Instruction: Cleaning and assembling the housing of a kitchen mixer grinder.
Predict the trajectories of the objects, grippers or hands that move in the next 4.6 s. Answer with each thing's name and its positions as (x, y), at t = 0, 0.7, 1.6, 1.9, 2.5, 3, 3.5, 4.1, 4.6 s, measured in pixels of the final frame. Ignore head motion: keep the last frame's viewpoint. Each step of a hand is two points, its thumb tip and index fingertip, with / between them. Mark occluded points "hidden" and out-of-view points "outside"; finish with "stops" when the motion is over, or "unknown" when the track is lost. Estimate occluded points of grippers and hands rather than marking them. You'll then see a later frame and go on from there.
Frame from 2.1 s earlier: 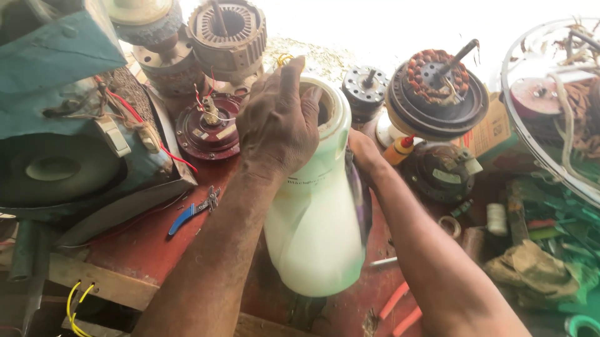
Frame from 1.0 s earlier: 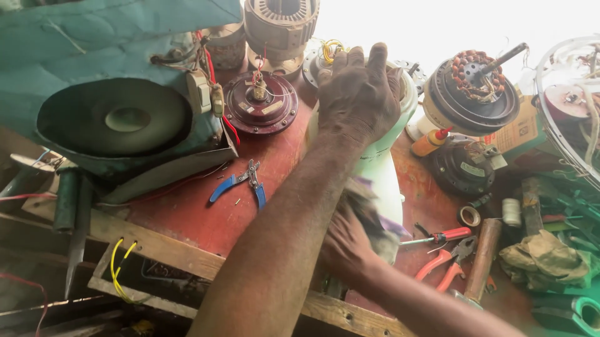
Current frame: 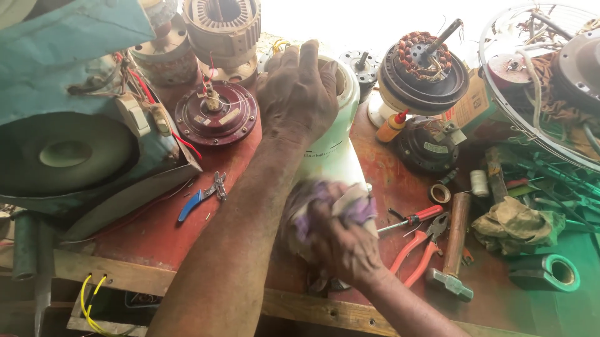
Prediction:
white mixer grinder base: (333, 164) (320, 181) (325, 172) (325, 156) (325, 156) (328, 161) (323, 155) (324, 171) (318, 160)
purple and grey cloth: (328, 206) (334, 160) (349, 129) (368, 201) (295, 221) (285, 139) (282, 85) (270, 124) (266, 140)
left hand: (333, 62)/(311, 43) (330, 65)/(307, 44) (335, 66)/(314, 42) (330, 134)/(301, 91) (265, 208)/(258, 185) (343, 136)/(296, 111) (271, 52)/(293, 46) (271, 133)/(270, 124) (266, 131)/(263, 120)
right hand: (318, 236)/(319, 203) (352, 74)/(357, 43) (353, 100)/(332, 88) (324, 195)/(326, 176) (346, 149)/(335, 132) (345, 59)/(349, 45) (342, 61)/(346, 47) (340, 67)/(346, 48) (340, 66)/(345, 50)

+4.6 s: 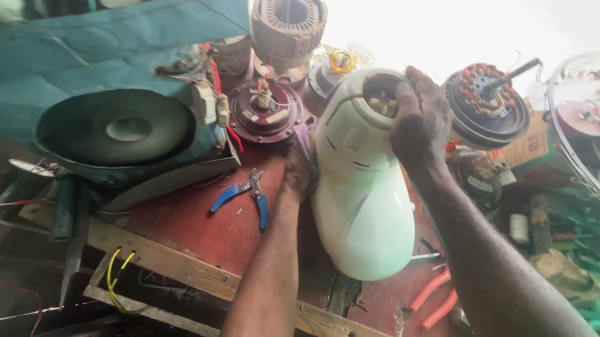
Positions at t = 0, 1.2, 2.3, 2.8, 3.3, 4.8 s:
white mixer grinder base: (361, 178) (369, 178) (367, 171) (370, 173) (372, 181) (374, 182)
purple and grey cloth: (305, 145) (319, 192) (357, 210) (366, 206) (375, 253) (390, 149)
left hand: (306, 137)/(305, 125) (326, 190)/(309, 167) (417, 261)/(424, 237) (426, 262)/(437, 235) (375, 297)/(403, 284) (379, 133)/(366, 66)
right hand: (405, 86)/(411, 70) (404, 85)/(413, 68) (404, 83)/(413, 67) (407, 85)/(417, 66) (406, 93)/(423, 66) (384, 179)/(379, 161)

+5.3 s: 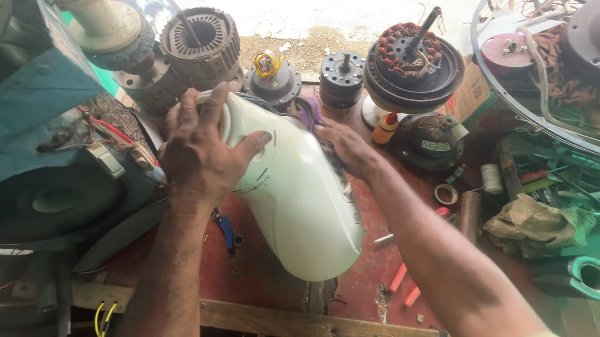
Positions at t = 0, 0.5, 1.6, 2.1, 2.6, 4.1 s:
white mixer grinder base: (291, 187) (291, 185) (285, 187) (265, 195) (272, 184) (237, 202)
purple and grey cloth: (314, 122) (356, 170) (305, 120) (300, 150) (294, 209) (264, 266)
left hand: (268, 138)/(223, 85) (265, 133)/(216, 81) (271, 138)/(225, 78) (270, 130)/(224, 73) (279, 132)/(236, 77) (285, 288)/(277, 234)
right hand: (315, 129)/(305, 129) (358, 184)/(343, 179) (306, 121)/(302, 131) (299, 185)/(297, 153) (254, 265)/(231, 238) (293, 295)/(273, 251)

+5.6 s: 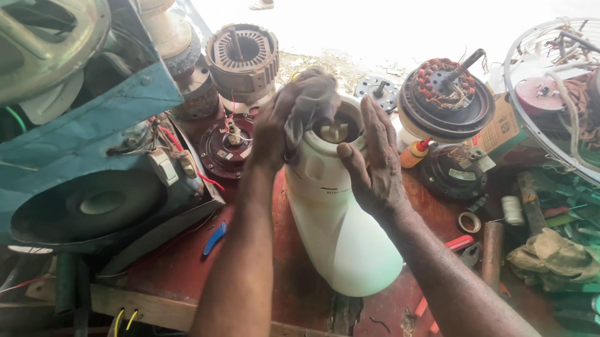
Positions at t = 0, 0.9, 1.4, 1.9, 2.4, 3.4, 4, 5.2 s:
white mixer grinder base: (337, 201) (337, 199) (332, 196) (333, 183) (317, 175) (306, 171) (320, 167) (333, 157)
purple and grey cloth: (309, 105) (280, 170) (297, 258) (260, 250) stops
wooden-handled hammer: (491, 255) (491, 255) (491, 255) (491, 255) (491, 255) (479, 272) (496, 313) outside
left hand: (297, 95)/(315, 88) (273, 166)/(250, 140) (299, 260)/(292, 236) (275, 226)/(260, 213) (298, 105)/(299, 91) (284, 102)/(290, 86) (275, 142)/(281, 121) outside
right hand: (341, 148)/(370, 100) (342, 152)/(370, 104) (339, 159)/(369, 108) (393, 273)/(409, 235) (392, 272)/(390, 249) (464, 289)/(456, 277) (480, 314)/(459, 297) outside

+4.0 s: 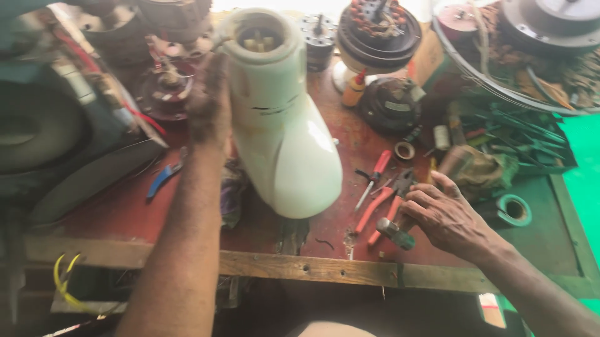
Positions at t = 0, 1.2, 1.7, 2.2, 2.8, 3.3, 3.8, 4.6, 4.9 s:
wooden-handled hammer: (422, 201) outside outside outside hidden hidden hidden hidden hidden
left hand: (217, 58)/(225, 46) outside outside outside outside outside outside (196, 303)/(150, 290) (312, 219)/(287, 189)
right hand: (418, 219)/(400, 207) outside/(91, 310) outside outside outside outside outside outside/(204, 307) (337, 265)/(322, 222)

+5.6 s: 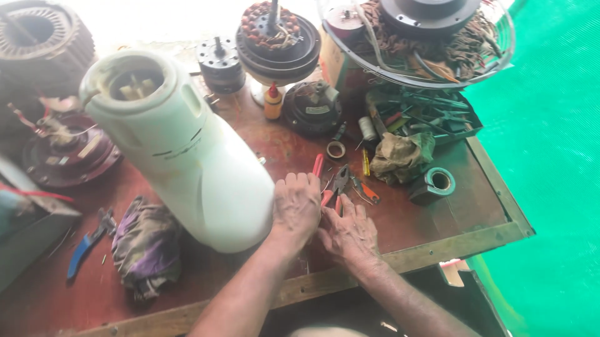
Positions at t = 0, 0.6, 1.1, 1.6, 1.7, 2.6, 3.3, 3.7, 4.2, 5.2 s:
orange-red pliers: (335, 194) (346, 207) (364, 169) (364, 155) stops
red-handled screwdriver: (317, 170) (325, 175) (347, 153) (348, 136) stops
crumpled tan rag: (401, 156) (401, 156) (401, 156) (401, 156) (401, 156) (401, 156) (395, 161) (340, 142) (320, 172) (290, 224)
dark roll with teal end: (433, 185) (433, 185) (433, 185) (433, 185) (433, 185) (427, 191) (466, 170) stops
left hand: (321, 194)/(310, 184) (328, 188)/(316, 182) (354, 166)/(344, 159) (319, 182)/(317, 178) (328, 186)/(329, 175) (354, 170)/(357, 150) (327, 167)/(321, 155) (343, 134)/(364, 133) (292, 183)/(291, 164) (243, 225)/(245, 187)
right hand: (320, 236)/(322, 205) (345, 223)/(357, 199) (364, 186)/(375, 166) (373, 198)/(379, 193) (371, 199)/(379, 195) (408, 164)/(435, 141) (409, 157)/(415, 143) (354, 162)/(345, 131) (316, 203)/(301, 172) (300, 226)/(290, 218)

